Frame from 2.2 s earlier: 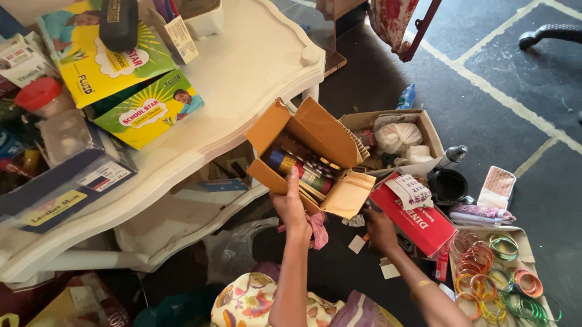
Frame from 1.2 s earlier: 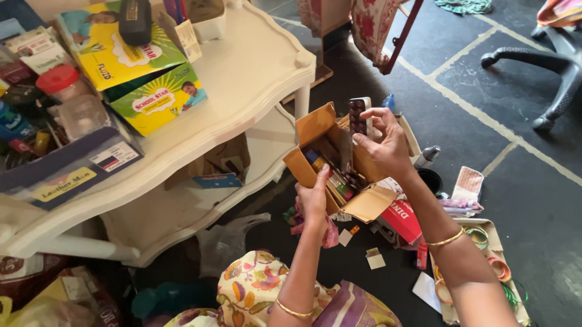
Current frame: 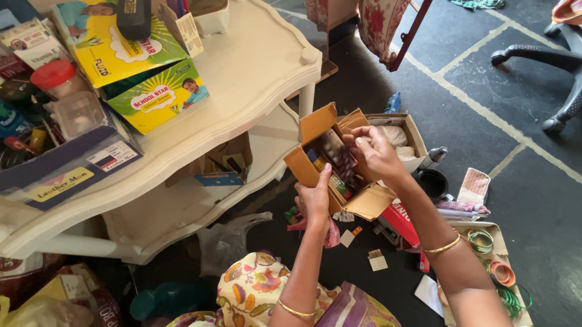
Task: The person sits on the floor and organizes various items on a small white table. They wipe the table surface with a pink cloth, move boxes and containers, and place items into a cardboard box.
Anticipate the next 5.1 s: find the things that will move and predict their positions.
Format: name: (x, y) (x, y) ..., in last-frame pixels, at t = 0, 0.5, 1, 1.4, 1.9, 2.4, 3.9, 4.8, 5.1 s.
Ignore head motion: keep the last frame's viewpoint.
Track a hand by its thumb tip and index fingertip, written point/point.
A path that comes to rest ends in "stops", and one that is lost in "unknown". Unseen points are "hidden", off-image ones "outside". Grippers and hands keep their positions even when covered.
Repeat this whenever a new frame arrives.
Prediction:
brown cardboard box: (338, 163) (333, 156) (327, 155) (329, 157) (328, 158) (324, 157) (305, 148) (294, 152) (296, 151)
pink cloth: (332, 234) (333, 233) (330, 232) (330, 231) (330, 231) (329, 230) (304, 214) (296, 217) (297, 216)
bunch of dark pill blister packs: (338, 153) (333, 147) (327, 146) (329, 146) (328, 146) (326, 145) (307, 135) (294, 138) (295, 137)
small white pill strip: hidden hidden (349, 169) (359, 158) (361, 151) (347, 142) hidden hidden hidden
left hand: (331, 167)/(308, 182) (325, 165)/(307, 179) (319, 165)/(302, 177) (319, 164)/(302, 175) (319, 165)/(299, 176) (317, 164)/(300, 174) (289, 154)/(287, 153) (277, 159)/(273, 156) (278, 158)/(276, 156)
right hand: (358, 138)/(354, 131) (335, 185)/(348, 166) (354, 169)/(353, 155) (366, 162)/(362, 144) (368, 155)/(367, 132) (356, 146)/(352, 120) (348, 241)/(363, 217) (326, 246)/(326, 228) (331, 222)/(333, 205)

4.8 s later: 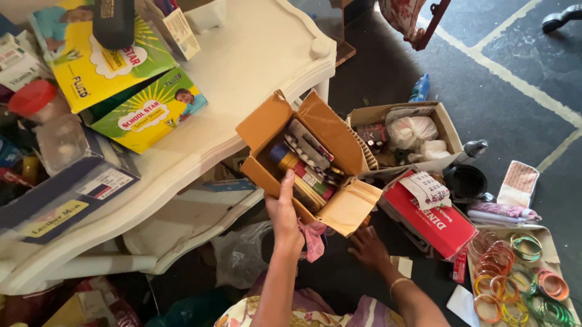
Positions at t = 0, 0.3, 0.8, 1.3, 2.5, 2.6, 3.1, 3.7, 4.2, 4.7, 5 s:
brown cardboard box: (307, 163) (310, 161) (314, 162) (314, 159) (329, 157) (325, 157) (311, 150) (312, 152) (310, 151) (308, 150) (301, 146)
pink cloth: (313, 240) (313, 238) (315, 240) (315, 238) (331, 237) stops
bunch of dark pill blister packs: (307, 147) (309, 146) (314, 145) (313, 142) (330, 138) (327, 136) (317, 130) (308, 120) (307, 124) (305, 124) (299, 124)
silver and red pill strips: hidden hidden hidden hidden (343, 159) (336, 155) (316, 176) (294, 170) (302, 190) (305, 160) (300, 149)
left hand: (288, 174)/(284, 168) (289, 172)/(287, 168) (295, 172)/(291, 168) (297, 168)/(294, 165) (316, 163)/(306, 165) (313, 161)/(300, 165) (304, 159)/(294, 161) (306, 156)/(295, 165) (304, 159)/(294, 163) (304, 158)/(292, 165) (300, 157)/(286, 166)
right hand: (346, 251)/(345, 232) (350, 225)/(352, 206) (349, 218)/(350, 202) (354, 216)/(355, 205) (350, 136)/(367, 124) (345, 135)/(356, 126) (340, 148)/(340, 149) (330, 153)/(330, 151) (346, 166)/(345, 165) (319, 136)/(321, 129) (318, 135)/(323, 131)

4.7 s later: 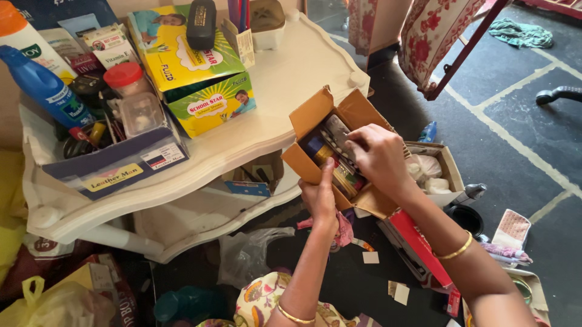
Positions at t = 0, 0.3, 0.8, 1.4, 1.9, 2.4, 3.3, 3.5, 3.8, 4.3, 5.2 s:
brown cardboard box: (338, 153) (333, 149) (336, 150) (324, 141) (325, 102) (305, 79) stops
pink cloth: (343, 231) (341, 230) (340, 228) (325, 220) (320, 187) (314, 197) (321, 191) stops
bunch of dark pill blister packs: (336, 134) (332, 133) (338, 142) (325, 131) (336, 100) (313, 73) stops
left hand: (331, 161)/(317, 168) (328, 159)/(311, 169) (323, 160)/(315, 164) (309, 154)/(304, 151) (293, 144)/(309, 141) (302, 155)/(307, 158) (311, 158)/(316, 162) stops
right hand: (350, 142)/(352, 138) (345, 144)/(350, 142) (377, 143)/(384, 128) (375, 167)/(367, 149) (383, 121)/(375, 112) (385, 90)/(366, 83) (353, 245)/(372, 227) (349, 228)/(362, 208) (347, 236)/(342, 208) (345, 235)/(337, 217) (363, 229)/(367, 227)

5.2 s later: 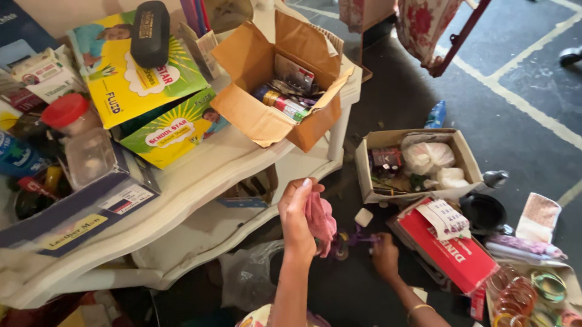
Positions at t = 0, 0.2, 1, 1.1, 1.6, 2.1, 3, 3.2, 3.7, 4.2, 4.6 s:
pink cloth: (321, 221) (329, 222) (349, 235) (354, 240) (377, 227) (359, 208) (327, 204) (363, 242) (361, 250) (359, 226) (354, 232)
purple thread bundle: (353, 240) (353, 238) (395, 218) (373, 228) (368, 250) stops
narrow red-printed pill strip: hidden hidden hidden hidden (398, 203) (387, 200) (363, 182) (360, 184) (352, 189) (345, 194) (350, 194)
small green pill strip: hidden hidden hidden hidden (407, 192) (399, 187) (377, 187) (362, 181) (361, 180) (388, 185) hidden
left hand: (305, 182)/(313, 183) (317, 180)/(323, 182) (348, 189)/(348, 199) (359, 195)/(359, 201) (351, 188)/(362, 188) (383, 203)/(367, 187) (366, 189)/(364, 189) (354, 184)/(361, 187) (352, 184)/(356, 185) (324, 182)/(337, 183) (317, 181)/(341, 183)
right hand: (373, 234)/(377, 231) (389, 224)/(390, 223) (435, 184)/(428, 182) (436, 178)/(436, 178) (426, 171)/(409, 170) (429, 166)/(391, 140) (398, 175)/(376, 161) (392, 179)/(376, 162) (372, 185)/(360, 171) (397, 178)/(387, 174) (357, 199)/(360, 195)

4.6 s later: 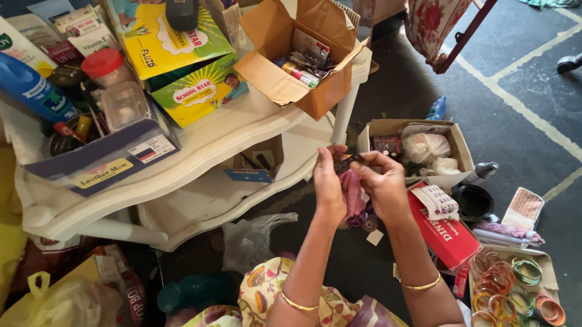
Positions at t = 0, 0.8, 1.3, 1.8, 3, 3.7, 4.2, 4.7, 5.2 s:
pink cloth: (352, 195) (352, 192) (352, 191) (352, 190) (344, 192) (333, 188) (336, 189) (355, 192) (379, 188)
narrow red-printed pill strip: (350, 161) (367, 160) (369, 155) (368, 155) (347, 22) (334, 47) (327, 61) stops
folded calendar page: (436, 202) (436, 202) (436, 202) (436, 202) (436, 202) (436, 202) (436, 202) (433, 195) (433, 184)
left hand: (321, 148)/(342, 151) (352, 157)/(356, 152) (352, 158)/(355, 154) (351, 158)/(353, 154) (343, 154)/(346, 158) (328, 151)/(331, 154) (325, 153)/(330, 156) (343, 156)/(347, 160) (406, 185)/(395, 169)
right hand: (356, 166)/(359, 161) (384, 175)/(378, 158) (387, 160)/(383, 149) (392, 156)/(380, 148) (328, 25)/(353, 32) (344, 25)/(345, 20) (465, 180)/(469, 177) (426, 203)/(444, 190) (446, 180)/(424, 185)

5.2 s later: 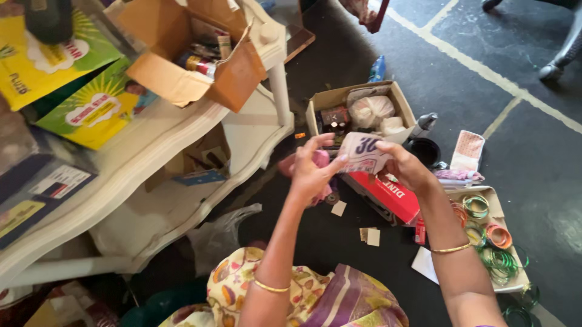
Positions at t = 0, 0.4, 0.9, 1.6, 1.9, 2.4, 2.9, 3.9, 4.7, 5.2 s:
pink cloth: (318, 165) (326, 180) (314, 185) (327, 199) (331, 195) (317, 201) (313, 179) (311, 186) (311, 186) (305, 205)
folded calendar page: (363, 153) (322, 144) (324, 145) (302, 158) (293, 156) (286, 158) (269, 162) (278, 154) (273, 157) (265, 157)
left hand: (342, 158)/(330, 143) (316, 142)/(312, 137) (310, 142)/(314, 138) (289, 135)/(308, 135) (277, 134)/(296, 132) (265, 133)/(290, 128) (238, 136)/(279, 125) (246, 136)/(281, 129) stops
right hand: (381, 144)/(363, 153) (361, 142)/(354, 130) (362, 139)/(360, 136) (312, 167)/(308, 152) (316, 153)/(318, 139) (302, 172)/(309, 148) (319, 178)/(304, 165) (320, 174)/(301, 156) (323, 181)/(304, 169) (293, 176)/(280, 156)

